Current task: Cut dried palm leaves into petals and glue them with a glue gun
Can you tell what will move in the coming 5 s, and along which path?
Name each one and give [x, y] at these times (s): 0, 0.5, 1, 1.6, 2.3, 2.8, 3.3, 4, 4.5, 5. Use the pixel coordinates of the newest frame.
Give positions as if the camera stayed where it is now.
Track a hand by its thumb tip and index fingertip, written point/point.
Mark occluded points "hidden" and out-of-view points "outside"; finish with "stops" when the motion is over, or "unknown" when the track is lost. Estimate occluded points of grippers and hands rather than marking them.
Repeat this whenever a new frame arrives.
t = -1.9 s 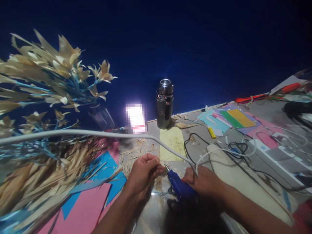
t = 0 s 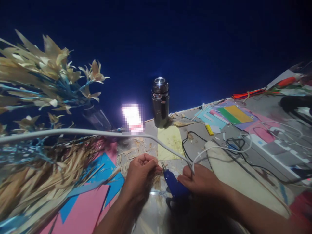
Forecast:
blue hot glue gun: [174, 185] [171, 187] [175, 178] [179, 169] [177, 179] [175, 195] stops
small dried palm leaf petal piece: [159, 164] [159, 164] [162, 165] [161, 164] [162, 183] [160, 188] [161, 184] [161, 185] [155, 181] [157, 180]
left hand: [159, 160]/[154, 163] [160, 159]/[154, 162] [162, 163]/[159, 166] [162, 158]/[155, 163] [161, 177]/[155, 178] [158, 190]/[157, 194] [159, 186]/[156, 189] [158, 185]/[156, 184] [154, 184]/[152, 186] [154, 183]/[152, 185]

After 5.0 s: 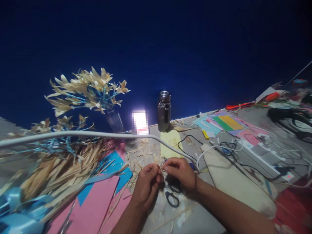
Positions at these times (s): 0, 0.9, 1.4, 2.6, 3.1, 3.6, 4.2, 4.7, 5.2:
blue hot glue gun: [174, 182] [174, 182] [174, 182] [174, 182] [174, 182] [173, 173] [175, 171] [182, 152] [186, 143]
small dried palm leaf petal piece: [161, 167] [164, 169] [165, 171] [164, 174] [165, 172] [161, 168] [152, 165] [149, 161] [151, 164]
left hand: [159, 167]/[157, 172] [162, 170]/[161, 174] [164, 171]/[163, 173] [163, 171]/[162, 174] [165, 173]/[163, 173] [161, 172]/[157, 173] [153, 166]/[149, 167] [150, 164]/[146, 164] [152, 165]/[149, 169]
right hand: [163, 169]/[163, 171] [165, 168]/[166, 165] [165, 172]/[166, 166] [163, 174]/[165, 172] [162, 175]/[166, 172] [167, 165]/[168, 166] [188, 179]/[178, 169] [183, 163]/[178, 158] [185, 158]/[180, 154]

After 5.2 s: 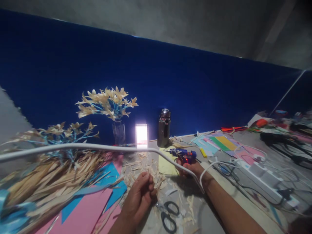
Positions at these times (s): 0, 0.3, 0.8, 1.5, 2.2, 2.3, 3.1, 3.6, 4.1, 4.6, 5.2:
blue hot glue gun: [184, 155] [185, 157] [185, 158] [183, 158] [186, 156] [184, 156] [184, 163] [179, 168] stops
small dried palm leaf petal piece: [149, 174] [148, 174] [149, 174] [149, 174] [149, 173] [149, 173] [149, 180] [150, 177] [153, 180] [154, 177] [155, 177]
left hand: [151, 174]/[147, 179] [150, 173]/[148, 180] [151, 175]/[147, 180] [152, 175]/[147, 179] [152, 175]/[147, 180] [151, 175]/[146, 180] [152, 176]/[147, 180] [152, 175]/[149, 180] [154, 176]/[153, 180] stops
right hand: [182, 166]/[179, 166] [185, 168]/[183, 169] [185, 169]/[185, 172] [181, 172]/[178, 170] [186, 168]/[181, 171] [186, 169]/[180, 171] [181, 176]/[183, 179] [176, 182]/[180, 184] [172, 184]/[176, 183] [173, 187]/[177, 185] [174, 185]/[173, 181]

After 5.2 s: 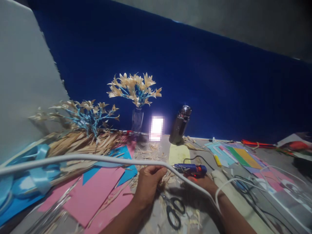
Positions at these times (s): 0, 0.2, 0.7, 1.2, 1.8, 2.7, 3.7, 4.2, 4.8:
blue hot glue gun: [192, 170] [192, 170] [191, 168] [190, 161] [195, 167] [195, 171] [194, 171] stops
small dried palm leaf petal piece: [167, 170] [167, 170] [166, 169] [164, 164] [164, 163] [166, 166] stops
right hand: [185, 183]/[184, 179] [185, 181]/[185, 181] [183, 176]/[186, 175] [211, 169]/[181, 164] [224, 169]/[193, 180] [221, 171]/[190, 178] [221, 174]/[191, 184] [219, 174]/[191, 183] [221, 177]/[188, 179]

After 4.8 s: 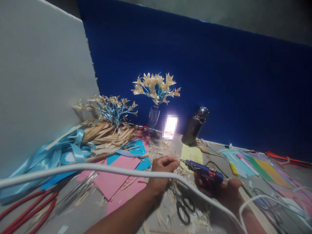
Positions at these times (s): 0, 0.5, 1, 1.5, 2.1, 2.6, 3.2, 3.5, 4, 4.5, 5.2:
blue hot glue gun: [205, 172] [210, 172] [209, 172] [208, 172] [208, 172] [208, 171] [208, 170] [208, 170] [208, 170] [207, 169] [213, 172]
right hand: [238, 183]/[200, 179] [244, 180]/[202, 178] [239, 180]/[202, 182] [237, 179]/[203, 181] [232, 178]/[202, 179] [233, 178]/[204, 179] [231, 177]/[204, 179] [232, 175]/[202, 178] [229, 174]/[202, 178] [231, 174]/[201, 178] [250, 182]/[206, 179]

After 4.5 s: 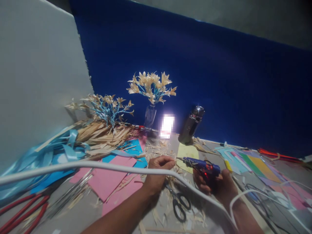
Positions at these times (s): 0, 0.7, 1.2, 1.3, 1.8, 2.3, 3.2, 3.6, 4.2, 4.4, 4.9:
blue hot glue gun: [203, 167] [208, 170] [207, 170] [206, 170] [205, 169] [203, 170] [205, 167] [207, 170] [205, 177] [201, 178] [204, 169]
small dried palm leaf petal piece: [175, 162] [176, 162] [177, 162] [177, 162] [177, 162] [176, 162] [176, 163] [173, 162] [179, 167] [183, 171] [185, 173]
left hand: [175, 162]/[175, 165] [176, 162]/[175, 165] [177, 163]/[176, 166] [177, 164]/[176, 166] [177, 163]/[176, 166] [176, 164]/[175, 166] [177, 164]/[175, 167] [175, 161]/[172, 163] [180, 166]/[177, 167] [184, 172]/[179, 173] [184, 172]/[178, 174]
right hand: [226, 171]/[197, 176] [243, 178]/[202, 177] [238, 176]/[200, 177] [234, 176]/[199, 177] [229, 176]/[198, 179] [226, 174]/[198, 179] [231, 170]/[200, 178] [207, 181]/[201, 170] [207, 193]/[201, 174] [204, 184]/[199, 171] [191, 175]/[188, 178]

